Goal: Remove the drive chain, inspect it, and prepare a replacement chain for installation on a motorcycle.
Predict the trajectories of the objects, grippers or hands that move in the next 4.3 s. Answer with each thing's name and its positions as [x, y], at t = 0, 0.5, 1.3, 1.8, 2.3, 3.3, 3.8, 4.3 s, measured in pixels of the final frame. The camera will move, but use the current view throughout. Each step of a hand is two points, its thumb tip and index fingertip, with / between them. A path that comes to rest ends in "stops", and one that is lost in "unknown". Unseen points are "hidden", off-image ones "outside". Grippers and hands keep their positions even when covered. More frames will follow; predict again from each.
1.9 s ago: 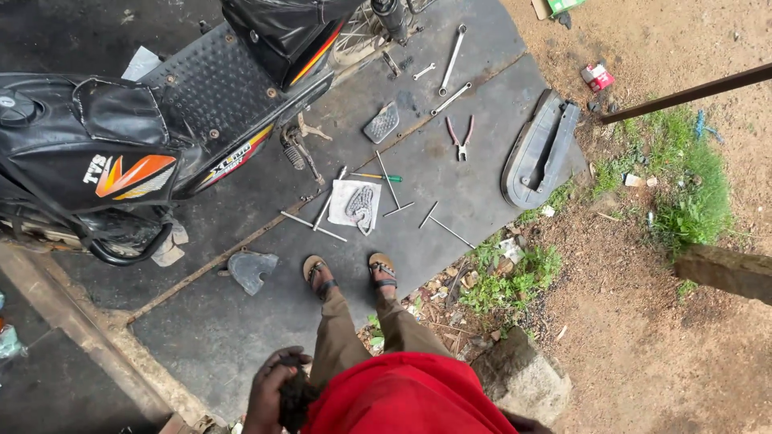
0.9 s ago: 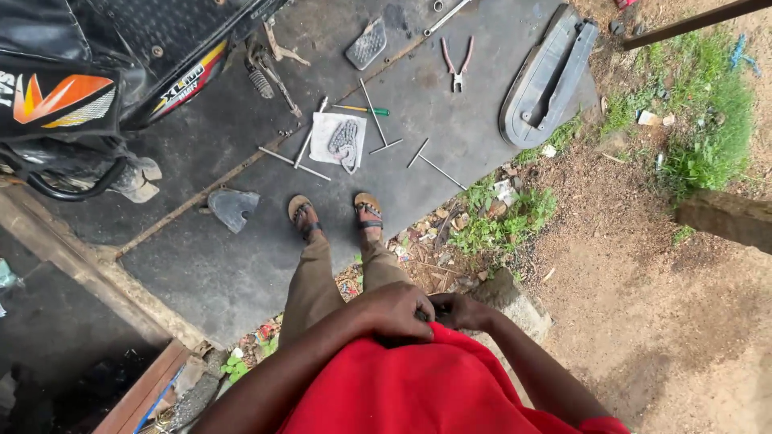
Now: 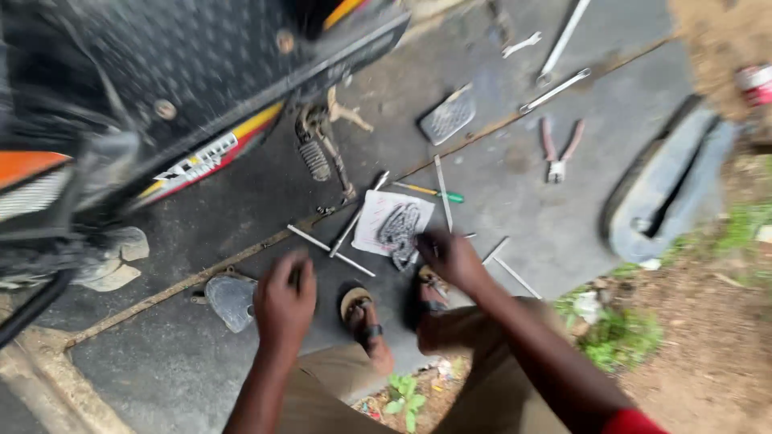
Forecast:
dark greasy cotton rag: [387, 252] [347, 134] [340, 134] [336, 134] [325, 139] [327, 118] [324, 109] [273, 141]
slim T-handle socket wrench: [444, 197] [444, 197] [444, 197] [444, 197] [439, 172] [358, 172] [359, 153] [368, 137]
left hand: [308, 273]/[304, 268] [347, 127]/[345, 124] [342, 131]/[335, 125] [334, 131]/[332, 118] [324, 136]/[327, 124] [307, 86]/[298, 82] [300, 84]/[296, 77] [287, 75]/[285, 84]
right hand: [419, 255]/[422, 249] [325, 69]/[328, 69] [314, 57]/[308, 65] [450, 147]/[451, 146] [454, 187]/[461, 185] [402, 187]/[399, 179] [392, 172]/[390, 161] [403, 165]/[394, 170]

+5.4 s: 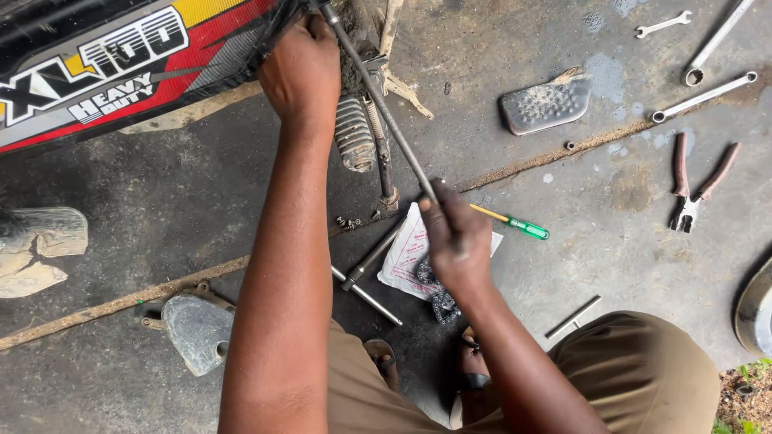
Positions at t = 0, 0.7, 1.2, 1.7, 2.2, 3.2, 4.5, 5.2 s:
dark greasy cotton rag: hidden hidden hidden [327, 292] [511, 334] [507, 375] stops
slim T-handle socket wrench: [392, 124] [387, 132] [406, 116] [579, 241] [525, 267] stops
pink-handled pliers: [690, 199] [690, 199] [690, 199] [690, 199] [690, 199] [676, 269] [545, 279] [502, 282]
white plastic packet with red print: [413, 256] [413, 256] [413, 256] [413, 256] [413, 256] [413, 256] [413, 256] [432, 286]
left hand: [317, 22]/[322, 45] [317, 27]/[314, 46] [307, 13]/[307, 37] [319, 210]/[321, 214] [448, 281]/[444, 260] [389, 242]/[393, 222] [414, 301]/[409, 285] [412, 303]/[386, 264]
right hand: [424, 203]/[433, 183] [418, 211]/[401, 207] [454, 187]/[441, 187] [620, 304]/[617, 269] [515, 333]/[506, 307] [659, 296]/[667, 291] [584, 310]/[577, 309] [473, 322]/[477, 310]

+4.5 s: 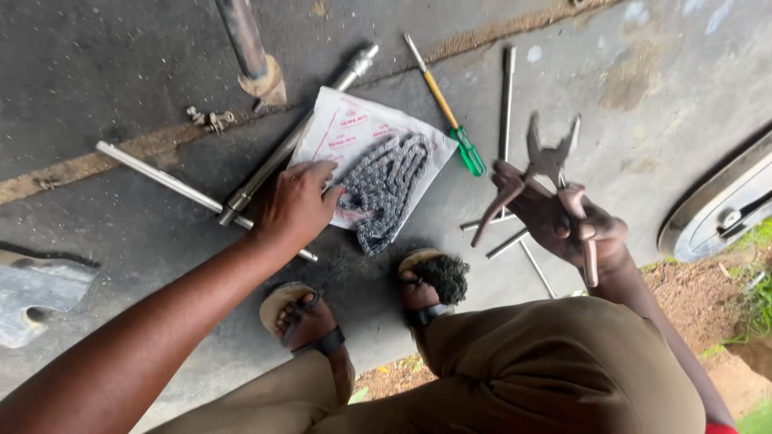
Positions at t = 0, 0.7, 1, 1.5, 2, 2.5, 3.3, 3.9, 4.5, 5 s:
pink-handled pliers: [545, 183] [467, 172] stops
silver drive chain: [384, 187] [384, 187] [381, 189] [396, 182] [524, 118] [523, 92] [754, 143] [721, 97] outside [519, 30]
white plastic packet with red print: [365, 157] [358, 168] [368, 168] [358, 199] [460, 161] [486, 101] [481, 166] [572, 86] [469, 41] [426, 4]
left hand: [339, 189]/[332, 165] [334, 193]/[292, 131] [344, 191]/[330, 174] [358, 184]/[368, 172] [427, 7]/[666, 3] [448, 59]/[539, 20] [428, 30]/outside [555, 105]/[582, 44] [397, 18]/outside [432, 53]/[508, 25]
right hand: [587, 233]/[573, 228] [418, 219]/[425, 203] [393, 211]/[406, 198] [362, 212]/[413, 165] [488, 248]/[616, 95] [633, 146]/[722, 50] outside/[700, 82] [746, 208]/[735, 13] outside [615, 97]/[599, 53]

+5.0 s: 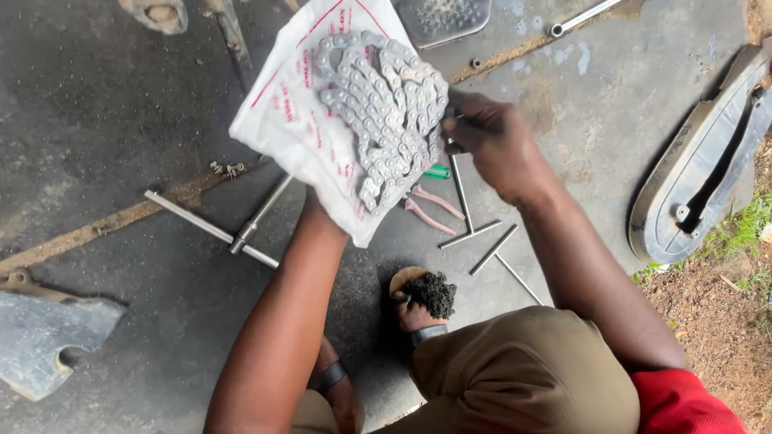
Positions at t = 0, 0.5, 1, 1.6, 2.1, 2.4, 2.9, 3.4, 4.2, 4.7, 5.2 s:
pink-handled pliers: [416, 199] [416, 199] [416, 199] [416, 199] [416, 199] [416, 199] [416, 199] [416, 199] [407, 217] [466, 219] [421, 162]
silver drive chain: [386, 111] [377, 121] [474, 132] [370, 153] [377, 138] [375, 154] [382, 145] [370, 179] [357, 187] [368, 176] [373, 167]
white plastic packet with red print: [328, 111] [343, 112] [360, 136] [342, 147] [346, 133] [346, 142] [357, 147] [358, 167] [354, 186] [355, 169] [349, 161]
left hand: [341, 134]/[381, 111] [337, 139]/[378, 109] [298, 119]/[364, 82] [277, 156]/[338, 122] [308, 190]/[342, 172] [314, 187]/[346, 170] [318, 188]/[345, 175] [335, 168]/[364, 156] [306, 141]/[366, 129] [332, 171]/[363, 149] [330, 158]/[365, 134]
right hand: [446, 124]/[431, 109] [378, 193]/[435, 83] [504, 144]/[466, 110] [426, 132]/[412, 147] [437, 137]/[426, 125] [437, 157]/[426, 137] [382, 210]/[431, 121] [416, 196]/[378, 128] [424, 229]/[417, 213] [490, 256]/[477, 238] [439, 217]/[428, 215]

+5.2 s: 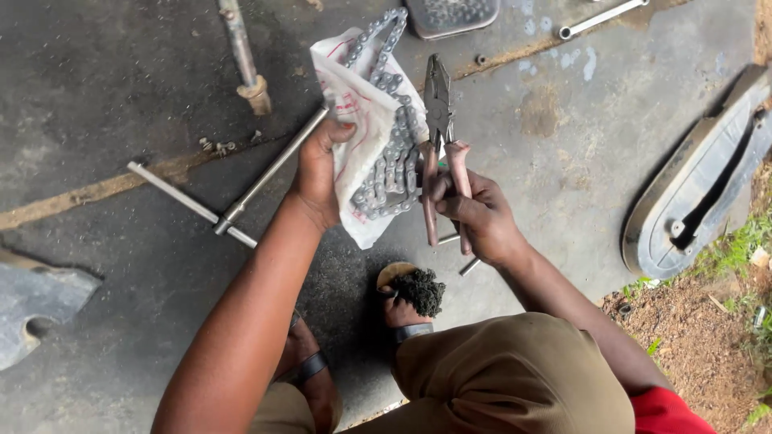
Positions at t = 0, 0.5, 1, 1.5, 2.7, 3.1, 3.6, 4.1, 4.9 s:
pink-handled pliers: [443, 142] [459, 191] [444, 209] [429, 206] [428, 213] [425, 217] [425, 210] [454, 189] [611, 327]
silver drive chain: [388, 145] [373, 139] [387, 48] [407, 38] [410, 44] [412, 47] [397, 40] [370, 45] outside
white plastic packet with red print: [365, 135] [349, 115] [354, 110] [370, 107] [369, 108] [370, 109] [358, 101] [329, 101] outside
left hand: [346, 128]/[385, 110] [331, 113]/[379, 86] [343, 124]/[378, 89] [359, 139]/[380, 114] [356, 134]/[382, 110] [354, 135]/[383, 107] [346, 132]/[371, 110] [313, 118]/[351, 86] outside
right hand: [447, 206]/[436, 203] [480, 255]/[459, 222] [512, 255]/[462, 240] [492, 250]/[447, 241] [486, 261]/[448, 247] [491, 265]/[447, 251] [481, 264]/[451, 248] [472, 226]/[485, 220] [605, 419]/[533, 307]

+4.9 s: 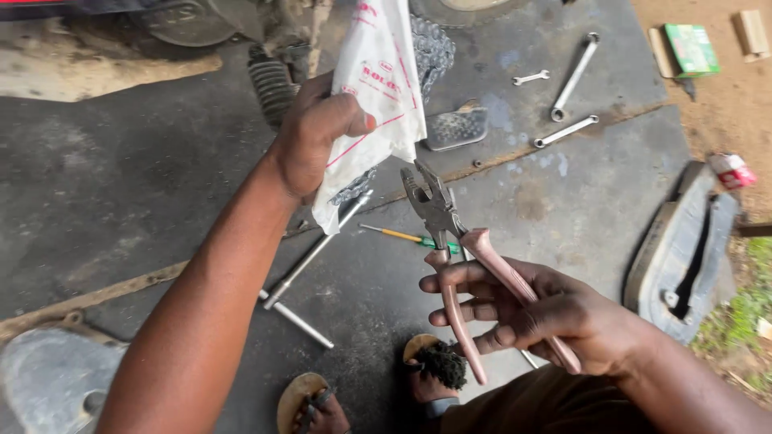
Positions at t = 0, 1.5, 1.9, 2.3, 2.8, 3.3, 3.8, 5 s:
pink-handled pliers: [452, 239] [414, 261] [413, 264] [413, 255] [405, 260] [404, 264] [410, 263] [400, 272]
silver drive chain: [429, 54] [421, 101] [421, 95] [401, 72] [374, 99] [398, 112] [397, 118] [383, 153]
white plastic packet with red print: [374, 99] [367, 140] [365, 141] [342, 128] [317, 145] [345, 157] [346, 157] [335, 185]
left hand: [356, 121]/[395, 102] [347, 181]/[368, 170] [345, 185]/[358, 175] [325, 158]/[334, 158] [293, 168]/[314, 158] [325, 187]/[329, 190] [330, 181]/[343, 180] [327, 195]/[301, 209]
right hand: [503, 337]/[448, 284] [471, 328]/[437, 321] [459, 332]/[435, 319] [465, 336]/[412, 290] [467, 335]/[418, 301] [466, 337]/[423, 314] [456, 329]/[426, 304] [453, 337]/[430, 326]

